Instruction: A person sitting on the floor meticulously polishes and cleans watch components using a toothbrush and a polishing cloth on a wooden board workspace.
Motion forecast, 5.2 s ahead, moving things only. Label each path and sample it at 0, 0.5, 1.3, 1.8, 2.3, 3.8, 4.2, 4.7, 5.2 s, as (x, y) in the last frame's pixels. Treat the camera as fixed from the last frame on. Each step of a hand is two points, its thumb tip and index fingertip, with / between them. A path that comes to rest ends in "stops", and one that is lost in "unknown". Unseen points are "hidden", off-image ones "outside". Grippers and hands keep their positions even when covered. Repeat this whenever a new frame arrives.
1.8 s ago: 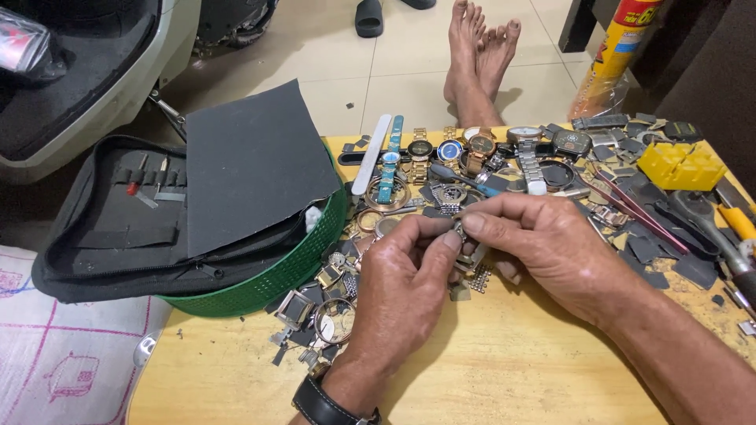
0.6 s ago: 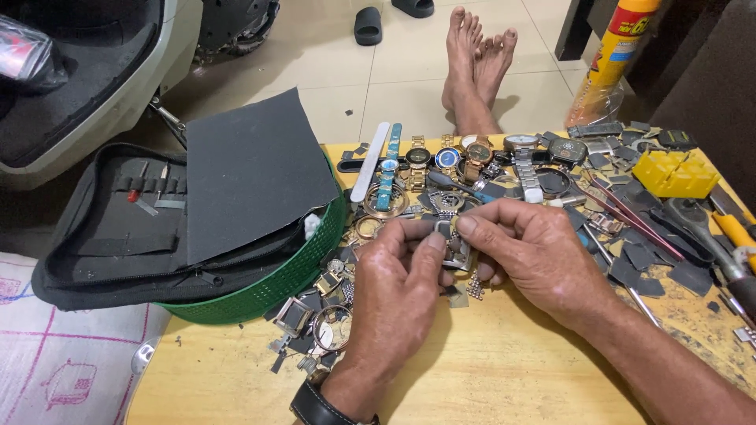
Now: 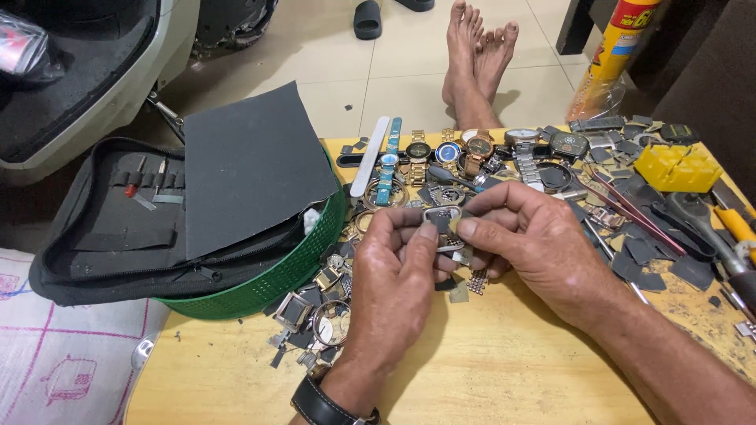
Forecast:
silver rectangular watch case: (443, 229) (450, 234) (450, 233) (450, 234) (457, 241) (385, 211) (387, 209) (409, 232) hidden
small worn pale sandpaper scrap: (455, 224) (460, 221) (464, 227) (464, 219) (462, 215) hidden hidden (460, 271) (460, 271)
dark sandpaper piece with tan back: hidden hidden hidden hidden hidden hidden (446, 245) (454, 217) (443, 225)
left hand: (432, 236)/(430, 219) (441, 242)/(441, 220) (442, 234)/(441, 225) (438, 234)/(439, 224) (446, 240)/(446, 236) (393, 222)/(369, 186) (394, 222)/(368, 182) (439, 230)/(438, 219) (424, 225)/(430, 237)
right hand: (467, 232)/(465, 219) (474, 225)/(478, 219) (478, 229)/(472, 207) (478, 222)/(466, 216) (473, 222)/(472, 216) (430, 260)/(430, 251) (427, 260)/(433, 261) (461, 210)/(455, 190) (469, 249)/(439, 204)

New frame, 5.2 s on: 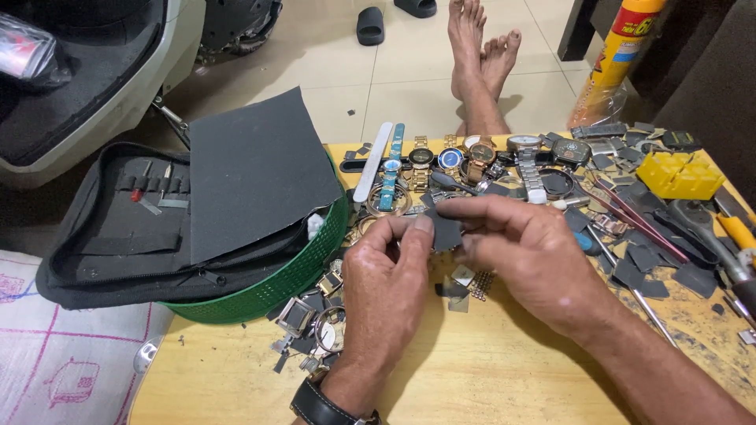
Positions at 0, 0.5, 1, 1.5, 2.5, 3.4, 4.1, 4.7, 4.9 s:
silver rectangular watch case: hidden hidden hidden hidden hidden hidden (426, 224) (432, 236) (441, 238)
dark sandpaper piece with tan back: (444, 230) (449, 216) (437, 222) (450, 232) (446, 230) (448, 231) (439, 226) (454, 244) (453, 240)
left hand: (425, 230)/(431, 242) (437, 235)/(438, 245) (437, 237)/(440, 246) (441, 236)/(441, 237) (428, 232)/(440, 238) (446, 245)/(447, 255) (420, 232)/(413, 197) (428, 238)/(430, 219) (438, 238)/(438, 234)
right hand: (470, 254)/(440, 209) (456, 243)/(447, 228) (462, 240)/(449, 220) (468, 231)/(444, 223) (459, 229)/(451, 224) (457, 229)/(449, 237) (457, 229)/(442, 215) (462, 233)/(442, 217) (461, 232)/(451, 217)

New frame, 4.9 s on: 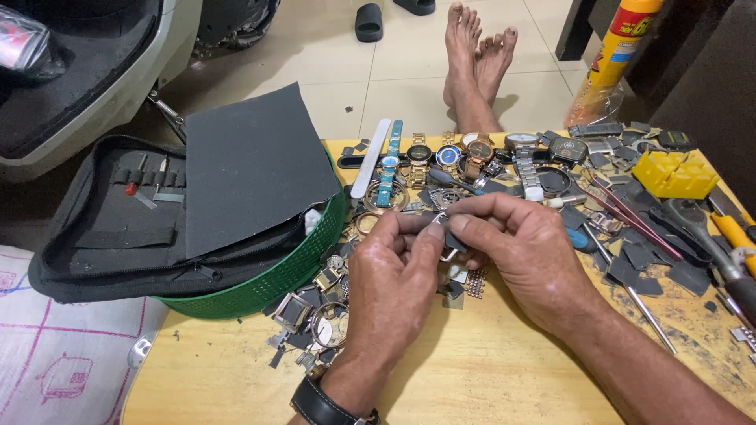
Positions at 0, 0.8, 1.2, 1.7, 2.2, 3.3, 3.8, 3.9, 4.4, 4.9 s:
silver rectangular watch case: (441, 235) (434, 233) (440, 237) (437, 232) (444, 239) (451, 248) (449, 243) (450, 244) (452, 247) (455, 252)
dark sandpaper piece with tan back: (452, 237) (442, 226) (444, 236) (441, 230) (446, 226) (447, 227) (457, 217) (460, 215) (463, 210) (445, 221)
left hand: (438, 235)/(438, 231) (425, 241)/(428, 199) (434, 240)/(437, 215) (428, 232)/(428, 215) (431, 236)/(442, 216) (439, 240)/(447, 225) (436, 238)/(442, 222) (437, 239)/(443, 224) (437, 236)/(446, 225) (436, 238)/(452, 231)
right hand: (460, 230)/(451, 215) (458, 229)/(449, 213) (458, 232)/(459, 213) (458, 236)/(458, 200) (462, 223)/(460, 210) (458, 226)/(461, 202) (464, 225)/(460, 204) (466, 226)/(463, 201) (471, 217)/(472, 179) (460, 229)/(459, 205)

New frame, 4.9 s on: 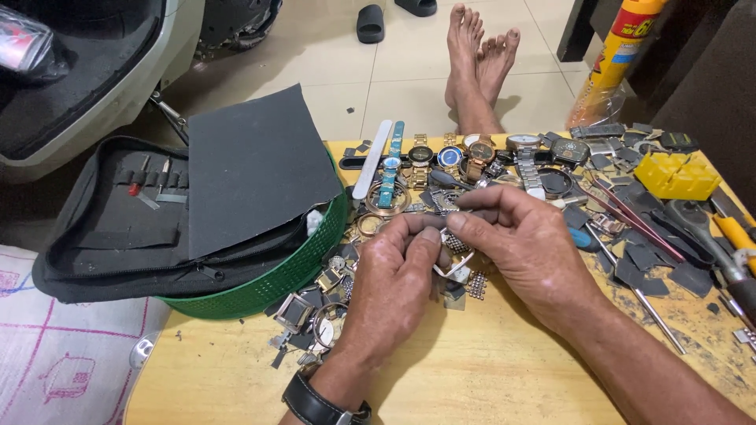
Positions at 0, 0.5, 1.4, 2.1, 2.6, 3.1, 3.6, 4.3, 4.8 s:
silver rectangular watch case: (454, 251) (460, 251) (457, 248) (450, 235) (447, 232) (451, 230) (450, 228) (454, 232) (457, 236)
dark sandpaper piece with tan back: (444, 221) (439, 220) (439, 220) (447, 225) (449, 221) (453, 225) (450, 223) (455, 218) (459, 214)
left hand: (435, 238)/(451, 231) (451, 255)/(460, 237) (447, 249)/(446, 232) (444, 241)/(434, 216) (438, 228)/(434, 222) (436, 225)/(444, 225) (439, 226)/(440, 229) (436, 221)/(446, 224) (447, 229)/(449, 228)

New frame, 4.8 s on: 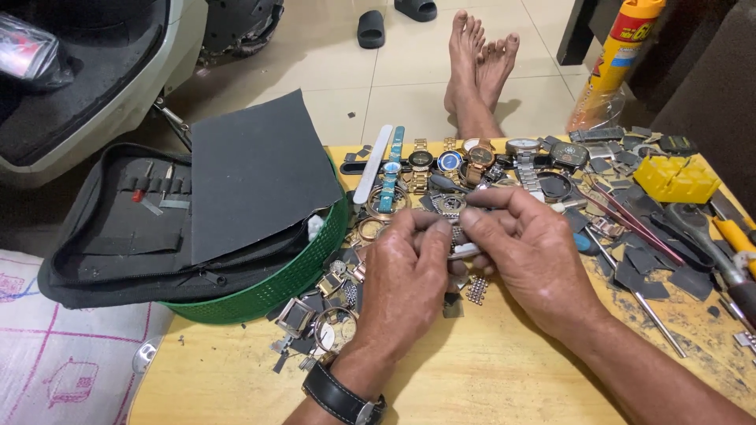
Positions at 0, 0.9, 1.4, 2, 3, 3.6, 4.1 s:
left hand: (449, 232)/(450, 231) (442, 235)/(446, 208) (448, 234)/(437, 204) (442, 231)/(446, 208) stops
right hand: (470, 224)/(466, 202) (467, 228)/(465, 203) (468, 229)/(474, 216) (466, 233)/(463, 205) (480, 212)/(482, 198) (476, 221)/(478, 188) (473, 222)/(468, 206)

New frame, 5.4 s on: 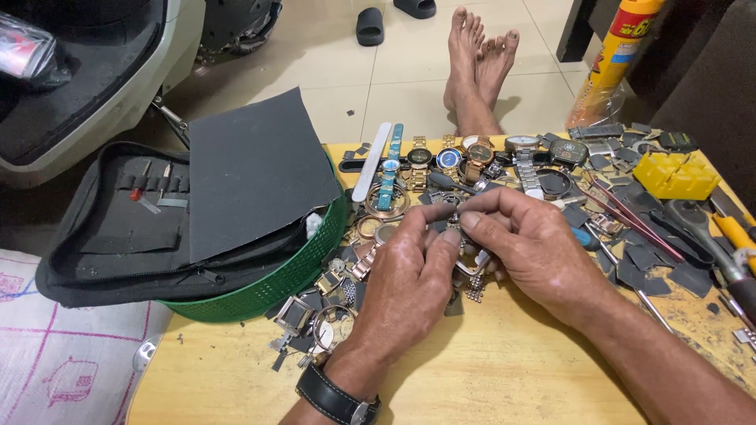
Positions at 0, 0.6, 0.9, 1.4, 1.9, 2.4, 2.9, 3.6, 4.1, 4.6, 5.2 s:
silver rectangular watch case: (470, 253) (466, 248) (460, 236) (443, 224) (448, 234) (444, 223) (453, 227) stops
dark sandpaper piece with tan back: (457, 220) (458, 222) (481, 210) (443, 226) (444, 223) (448, 219) (465, 218) (464, 213) (464, 212) (461, 215) (457, 222)
left hand: (450, 236)/(453, 211) (448, 236)/(457, 218) (441, 234)/(445, 208) (430, 225)/(431, 190) (436, 228)/(434, 222) (430, 226)/(430, 195) (440, 229)/(445, 212) (444, 231)/(455, 215) (442, 232)/(449, 218) (443, 228)/(444, 217) (447, 228)/(445, 227)
right hand: (469, 228)/(459, 220) (470, 228)/(458, 219) (491, 208)/(490, 197) (457, 234)/(465, 209) (462, 237)/(465, 200) (464, 224)/(460, 205) (473, 221)/(473, 203) (471, 216)/(466, 210) (472, 221)/(467, 197) (473, 215)/(468, 203) (471, 228)/(469, 206)

